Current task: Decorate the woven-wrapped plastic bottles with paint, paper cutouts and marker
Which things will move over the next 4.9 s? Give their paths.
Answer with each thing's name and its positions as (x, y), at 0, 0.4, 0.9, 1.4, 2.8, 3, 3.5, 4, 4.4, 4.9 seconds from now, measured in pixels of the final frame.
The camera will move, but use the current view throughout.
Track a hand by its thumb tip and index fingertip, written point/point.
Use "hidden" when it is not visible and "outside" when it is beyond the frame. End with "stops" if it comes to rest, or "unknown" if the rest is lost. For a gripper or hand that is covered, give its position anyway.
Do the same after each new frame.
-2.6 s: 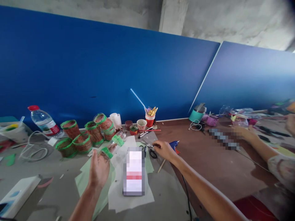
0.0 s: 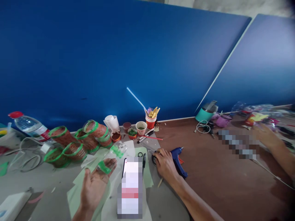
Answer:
red paintbrush: (151, 138) (151, 138) (151, 137) (147, 133) (152, 130) (153, 130) (157, 142) (155, 155) (155, 159) (155, 165)
right hand: (158, 159)/(153, 157) (156, 154)/(156, 146) (147, 137)/(145, 134) (145, 134)/(141, 135) (150, 128)/(150, 129) (151, 127)/(151, 128) (162, 138)/(160, 140) (161, 153)/(156, 152) (159, 158)/(155, 155) (159, 166)/(153, 165)

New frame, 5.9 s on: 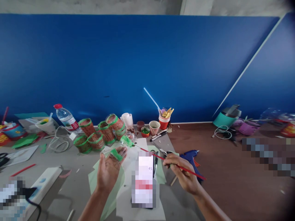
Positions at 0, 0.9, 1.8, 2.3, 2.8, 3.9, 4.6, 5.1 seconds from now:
clear plastic bottle with green bands: (122, 147) (121, 147) (122, 147) (126, 149) hidden (128, 151) (126, 150) (129, 151)
red paintbrush: (168, 161) (167, 161) (168, 159) (169, 158) (169, 156) (171, 157) (169, 155) (172, 156)
left hand: (103, 152)/(120, 148) (101, 152)/(115, 146) (101, 152)/(116, 146) (116, 158)/(122, 153) unknown
right hand: (173, 164)/(165, 165) (170, 165)/(162, 163) (172, 162)/(166, 160) (174, 162)/(166, 159) (176, 162)/(169, 160) (177, 160)/(171, 160) stops

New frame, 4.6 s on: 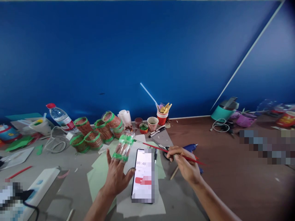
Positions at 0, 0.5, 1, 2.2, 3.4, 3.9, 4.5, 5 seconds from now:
clear plastic bottle with green bands: (124, 147) (127, 149) (130, 151) (128, 150) (125, 148) (125, 149) (123, 148) (123, 148)
left hand: (133, 166)/(131, 149) (133, 166)/(133, 150) (136, 169)/(137, 153) (135, 168)/(135, 152) (134, 168)/(132, 150) (129, 169)/(131, 151) (115, 162)/(124, 149) (113, 160)/(123, 146)
right hand: (175, 155)/(169, 155) (176, 154)/(171, 154) (174, 155)/(169, 155) (176, 155)/(171, 156) (176, 147)/(173, 147) stops

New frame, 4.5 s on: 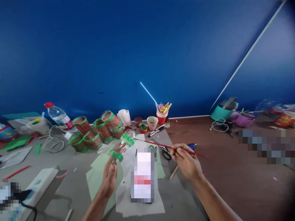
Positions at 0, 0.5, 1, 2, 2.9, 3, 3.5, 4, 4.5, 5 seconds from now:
clear plastic bottle with green bands: (122, 147) (122, 147) (126, 149) (131, 152) (129, 151) (129, 151) (125, 147) (126, 148) (124, 147) (123, 147)
red paintbrush: (170, 147) (170, 147) (172, 147) (172, 148) (174, 148) (172, 147) (168, 152) (164, 157) stops
left hand: (114, 162)/(123, 148) (112, 160)/(122, 146) (124, 170)/(129, 152) (138, 175)/(139, 155) (136, 172)/(136, 154) (137, 172)/(136, 153) (132, 171)/(130, 150) (136, 170)/(132, 150) (134, 170)/(130, 149) (129, 169)/(128, 147)
right hand: (177, 148)/(173, 148) (176, 148)/(173, 148) (176, 147)/(173, 148) (175, 147)/(172, 147) (177, 147)/(175, 147) (176, 147)/(172, 147) (177, 152)/(172, 152) (171, 156)/(165, 157) stops

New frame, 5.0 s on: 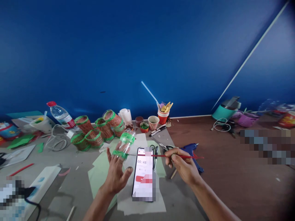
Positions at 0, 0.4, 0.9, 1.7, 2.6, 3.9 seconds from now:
clear plastic bottle with green bands: (124, 145) (125, 145) (127, 146) (127, 146) (128, 148) (132, 150)
red paintbrush: (165, 156) (165, 156) (167, 156) (164, 159) (164, 161) (172, 159)
left hand: (131, 168)/(130, 146) (132, 168)/(131, 147) (136, 168)/(132, 149) (135, 167)/(133, 149) (139, 168)/(135, 152) (141, 172)/(135, 169)
right hand: (172, 155)/(167, 155) (172, 155)/(168, 156) (173, 155)/(169, 156) (172, 159)/(167, 161) (170, 163)/(165, 167) (176, 159)/(171, 163)

